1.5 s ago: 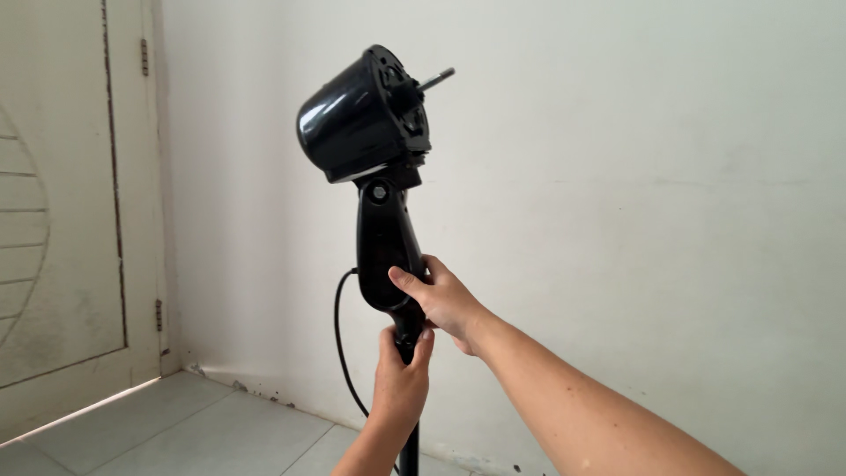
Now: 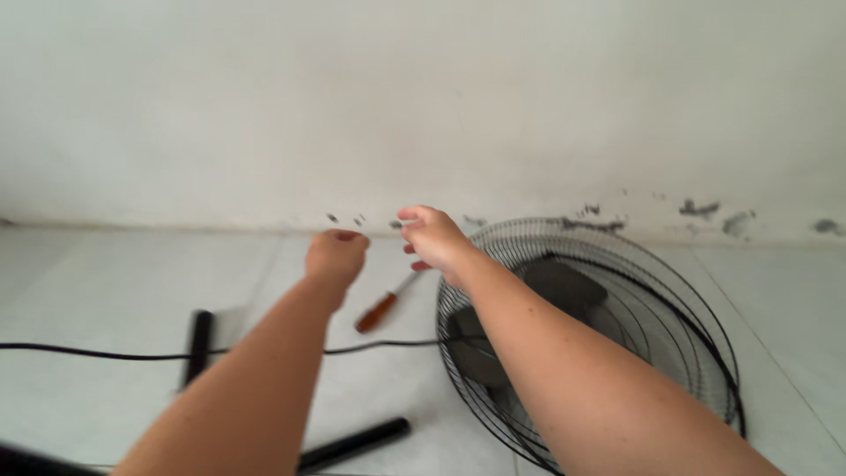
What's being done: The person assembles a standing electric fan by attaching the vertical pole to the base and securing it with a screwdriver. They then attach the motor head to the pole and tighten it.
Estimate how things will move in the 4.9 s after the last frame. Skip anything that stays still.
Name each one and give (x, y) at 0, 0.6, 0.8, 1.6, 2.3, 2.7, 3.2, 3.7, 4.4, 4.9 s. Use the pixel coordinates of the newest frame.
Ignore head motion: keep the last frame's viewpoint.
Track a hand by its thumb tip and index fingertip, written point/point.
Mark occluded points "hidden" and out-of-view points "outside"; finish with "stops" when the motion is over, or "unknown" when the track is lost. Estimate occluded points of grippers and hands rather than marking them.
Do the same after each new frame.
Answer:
orange-handled screwdriver: (390, 300) (389, 307) (392, 324) (423, 264) (611, 295) (646, 337) (636, 345) (632, 345) (577, 292) (392, 237)
small silver screw: hidden (627, 400) (627, 400) (627, 400) (627, 400) (627, 400) hidden hidden (524, 193) hidden
left hand: (365, 244)/(360, 243) (365, 338)/(382, 325) (377, 356)/(386, 343) (441, 290)/(441, 277) (604, 329)/(598, 328) (629, 403)/(630, 385) (616, 410)/(620, 399) (615, 418)/(617, 410) (511, 193)/(518, 194) (250, 25)/(282, 41)
right hand: (406, 231)/(399, 218) (425, 282)/(419, 274) (429, 297)/(423, 291) (452, 276)/(444, 281) (605, 301)/(599, 309) (645, 347)/(641, 352) (635, 353)/(632, 359) (630, 352)/(627, 358) (567, 283)/(548, 274) (377, 235)/(351, 215)

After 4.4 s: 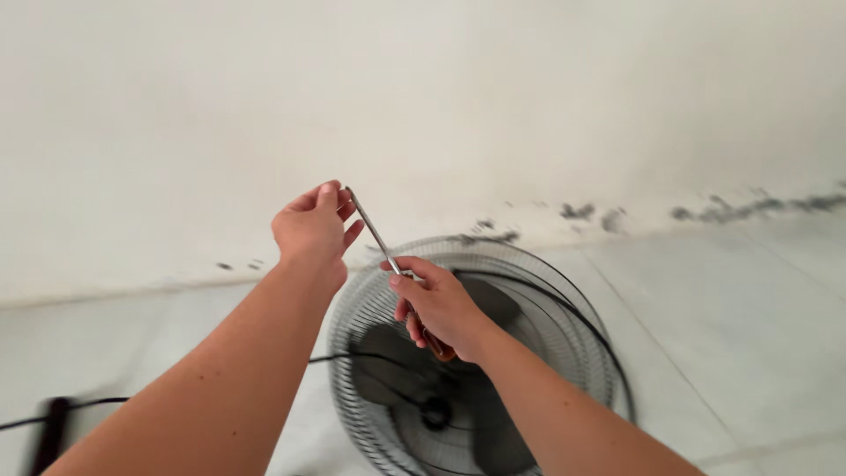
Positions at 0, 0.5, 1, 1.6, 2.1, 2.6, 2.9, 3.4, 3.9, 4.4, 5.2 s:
orange-handled screwdriver: (406, 287) (26, 286) hidden hidden hidden hidden hidden hidden hidden hidden hidden
left hand: (328, 191)/(339, 191) outside unknown
right hand: (392, 280)/(379, 272) outside unknown

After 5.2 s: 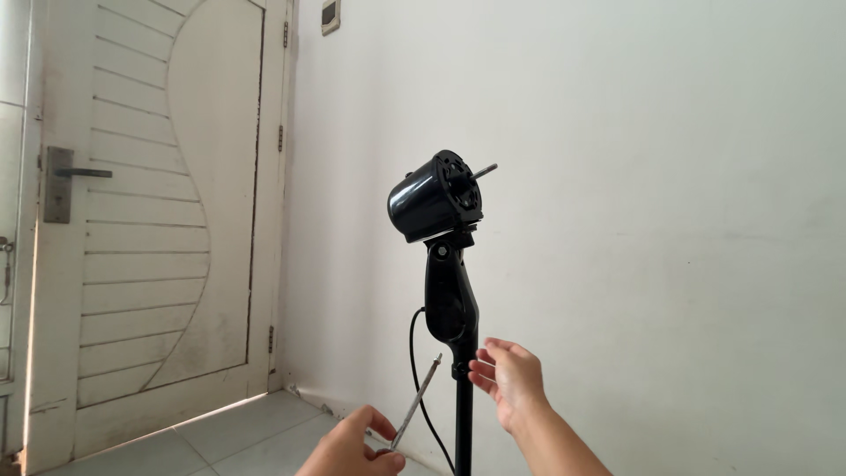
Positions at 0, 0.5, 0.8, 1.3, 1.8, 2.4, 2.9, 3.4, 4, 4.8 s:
orange-handled screwdriver: (395, 443) (410, 440) (410, 432) (407, 428) (428, 385) (418, 388) (441, 369) (446, 369) (448, 361) (446, 368)
small silver screw: (439, 357) (455, 369) (453, 367) (449, 369) hidden hidden hidden hidden hidden hidden
left hand: (398, 458)/(385, 439) (413, 452)/(403, 440) (418, 436)/(408, 429) (418, 428)/(410, 422) (401, 406)/(402, 389) (409, 398)/(391, 382) (446, 401)/(427, 370) (459, 379)/(456, 352) (452, 372)/(443, 351) (481, 378)/(471, 355)
right hand: (489, 345)/(484, 344) (480, 361)/(480, 342) (476, 358)/(476, 341) (474, 368)/(472, 350) (444, 383)/(429, 370) (441, 374)/(443, 370) (460, 350)/(455, 349) (475, 351)/(470, 354) (472, 350)/(473, 352) (461, 353)/(467, 358)

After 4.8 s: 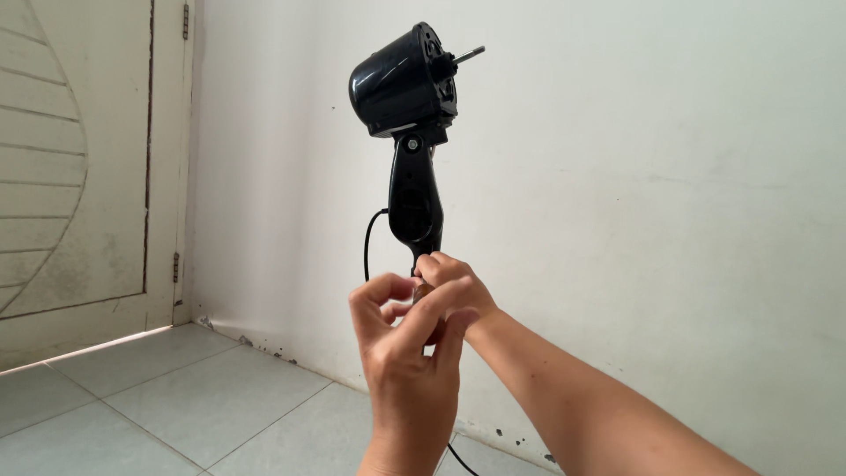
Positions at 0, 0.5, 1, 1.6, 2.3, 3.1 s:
orange-handled screwdriver: (424, 296) (430, 292) (428, 290) (433, 291) (446, 284) (434, 278)
left hand: (470, 307)/(461, 278) (451, 303)/(446, 274) (439, 306)/(426, 263) (446, 296)/(437, 265) (470, 296)/(453, 266) (446, 290)/(421, 241)

